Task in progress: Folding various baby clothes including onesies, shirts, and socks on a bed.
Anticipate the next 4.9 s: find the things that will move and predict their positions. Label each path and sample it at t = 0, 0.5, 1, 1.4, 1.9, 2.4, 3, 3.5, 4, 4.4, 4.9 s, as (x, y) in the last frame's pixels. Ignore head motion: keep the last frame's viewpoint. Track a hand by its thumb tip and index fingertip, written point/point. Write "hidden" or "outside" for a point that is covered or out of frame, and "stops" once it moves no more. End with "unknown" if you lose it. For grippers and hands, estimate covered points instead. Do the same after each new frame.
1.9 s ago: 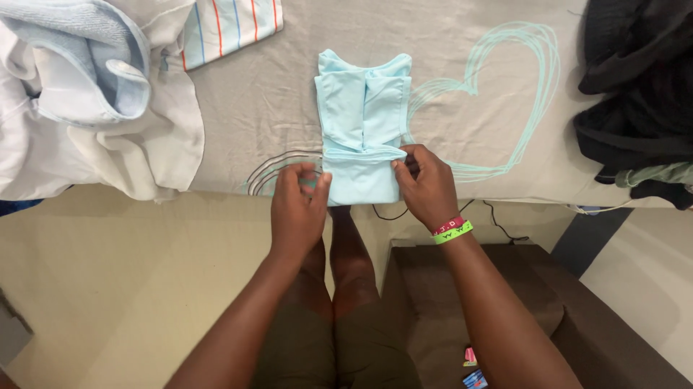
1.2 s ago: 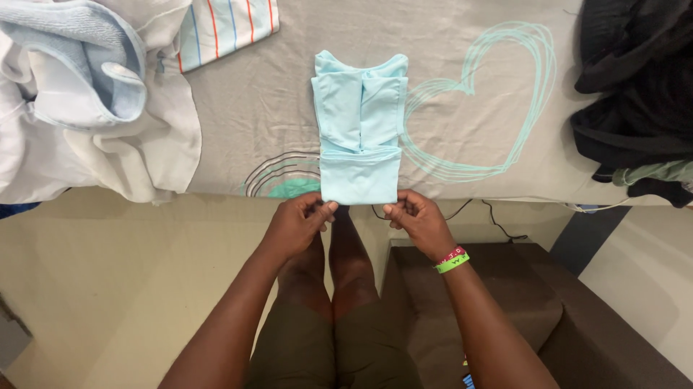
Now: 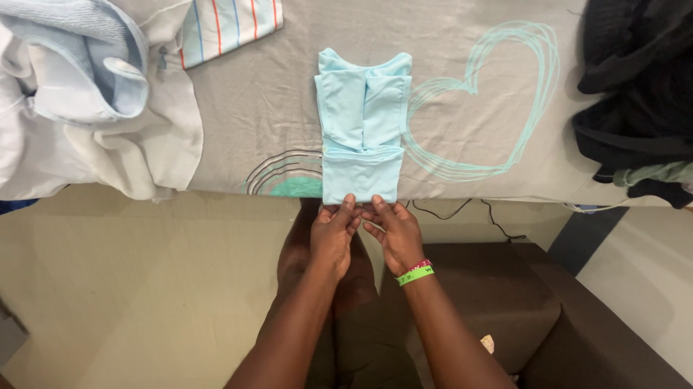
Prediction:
light blue zebra-print baby shirt: (363, 130) (363, 139) (361, 149) (357, 134) (363, 108) (360, 102) (376, 127) (429, 169) (474, 163) (473, 171) (474, 157)
light blue baby shorts: hidden hidden hidden hidden hidden hidden hidden hidden hidden outside (387, 66)
left hand: (351, 198)/(349, 200) (354, 202)/(354, 202) (352, 210)/(353, 214) (334, 188)/(325, 149) (335, 107)/(323, 109) (335, 106)/(304, 88) (359, 132)/(360, 111) (424, 157)/(436, 136) outside outside (379, 70)/(352, 32)
right hand: (377, 200)/(373, 204) (378, 207)/(379, 207) (378, 219)/(366, 187) (384, 189)/(369, 167) (391, 105)/(399, 91) (341, 145)/(353, 94) (410, 133)/(441, 98) (425, 182)/(419, 157) (481, 170)/(473, 153) (482, 178)/(474, 161) (484, 164)/(477, 147)

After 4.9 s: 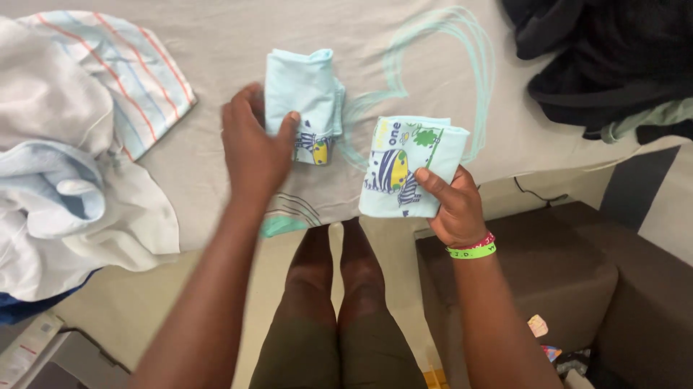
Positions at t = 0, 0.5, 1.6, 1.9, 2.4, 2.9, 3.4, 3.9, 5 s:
light blue zebra-print baby shirt: (412, 168) (407, 133) (309, 104) (287, 100) (290, 99) (295, 99) (290, 102) (305, 100) (310, 101)
light blue baby shorts: (303, 105) (301, 92) (241, 94) (231, 94) (232, 93) (236, 98) (223, 92) (223, 92) (244, 102)
left hand: (293, 114)/(255, 90) (346, 120)/(297, 87) (206, 103)/(213, 98) (216, 104)/(205, 99) (244, 122)/(219, 104) (213, 121)/(205, 104) (255, 113)/(228, 99) (297, 110)/(286, 91) (227, 115)/(188, 104)
right hand: (422, 173)/(414, 155) (419, 138)/(413, 116) (323, 108)/(316, 91) (292, 107)/(293, 86) (314, 124)/(340, 76) (271, 139)/(252, 104) (335, 128)/(347, 91) (370, 139)/(390, 108) (297, 163)/(283, 124)

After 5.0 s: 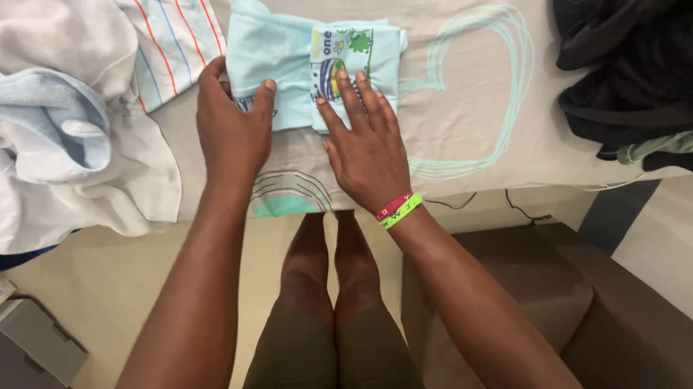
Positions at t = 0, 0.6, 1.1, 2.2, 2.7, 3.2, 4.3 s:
light blue zebra-print baby shirt: (355, 78) (377, 82) (371, 88) outside outside stops
light blue baby shorts: (284, 70) (342, 64) (349, 74) outside outside stops
left hand: (264, 82)/(225, 64) (366, 109)/(360, 69) (356, 82)/(307, 57) outside (269, 157)/(280, 153) (153, 215)/(174, 203) outside
right hand: (328, 141)/(320, 99) (391, 136)/(385, 108) (371, 119)/(379, 96) outside outside (243, 227)/(240, 201) outside

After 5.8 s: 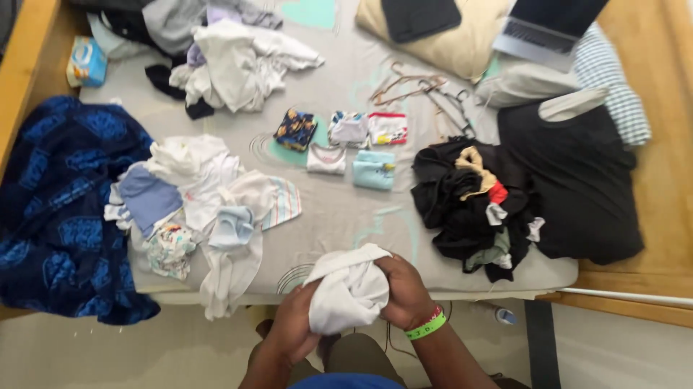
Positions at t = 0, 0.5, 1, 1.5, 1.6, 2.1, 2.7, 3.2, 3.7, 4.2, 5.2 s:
white baby shorts: (349, 289) (351, 311) (312, 288) (318, 264) (321, 272) (384, 302) (400, 290) (371, 247) (416, 258) (427, 281) (396, 235)
left hand: (320, 279)/(342, 274) (308, 285)/(366, 281) (271, 247)/(323, 243) (319, 295)/(332, 304) (324, 305)/(348, 298) (372, 306)/(385, 283) (330, 261)/(359, 257) (379, 286)/(385, 261) (374, 299)/(401, 273) (387, 309)/(392, 284) (376, 211)/(363, 187)
right hand: (370, 257)/(351, 255) (351, 321)/(336, 310) (405, 296)/(399, 276) (343, 299)/(343, 292) (360, 291)/(353, 269) (400, 303)/(395, 289) (490, 254)/(467, 226) (435, 267)/(434, 230) (489, 240)/(475, 216) (470, 243)/(461, 214) (459, 248)/(435, 229)

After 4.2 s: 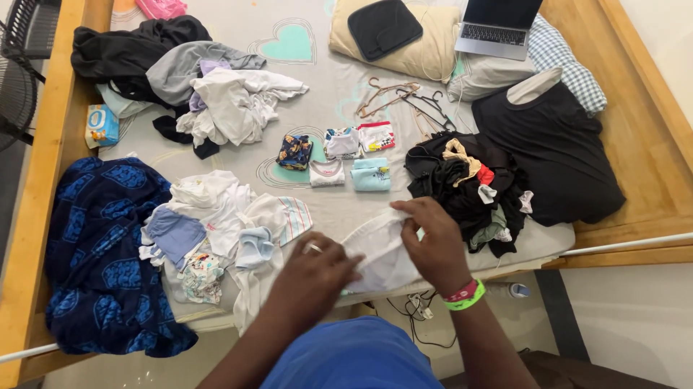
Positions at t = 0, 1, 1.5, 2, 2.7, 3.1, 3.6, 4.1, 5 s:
white baby shorts: (379, 254) (348, 226) (351, 225) (344, 220) (350, 203) (346, 218) (342, 205) (337, 203) (345, 201)
left hand: (358, 282)/(359, 264) (334, 213)/(322, 199) (318, 209)/(325, 191) (322, 205)/(304, 197) (318, 191)/(308, 183) (310, 192)/(315, 180) (311, 191)/(307, 183) (314, 187)/(303, 181) (306, 193)/(303, 185)
right hand: (406, 222)/(394, 203) (396, 226)/(378, 217) (388, 212)/(398, 201) (396, 203)/(388, 196) (390, 213)/(394, 200) (389, 201)/(401, 190) (392, 192)/(387, 179) (392, 203)/(372, 190) (388, 198)/(401, 179)

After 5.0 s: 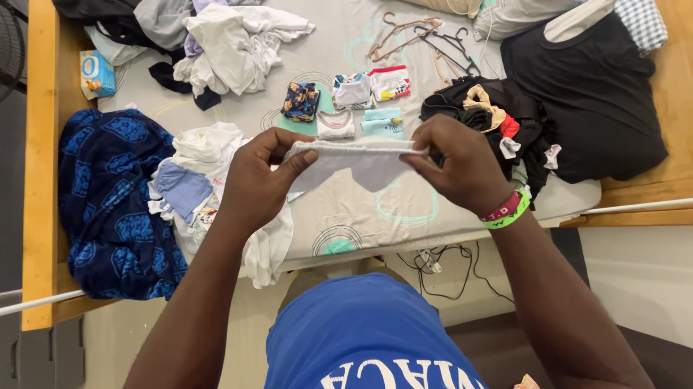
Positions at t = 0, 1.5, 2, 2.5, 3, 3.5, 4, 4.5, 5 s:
white baby shorts: (355, 164) (369, 155) (373, 216) (371, 206) (373, 204) (373, 213) (375, 200) (386, 189) (375, 185)
left hand: (312, 154)/(309, 145) (320, 185)/(322, 175) (354, 206)/(356, 204) (351, 200)/(355, 196) (361, 196)/(370, 188) (356, 205)/(365, 192) (365, 197)/(373, 179) (381, 195)/(380, 171) (379, 191)/(376, 189)
right hand: (404, 162)/(419, 140) (432, 149)/(421, 140) (397, 165)/(387, 140) (399, 202)/(405, 182) (382, 224)/(391, 181) (394, 220)/(395, 192) (399, 199)/(401, 169) (390, 184)/(386, 159) (419, 186)/(422, 179)

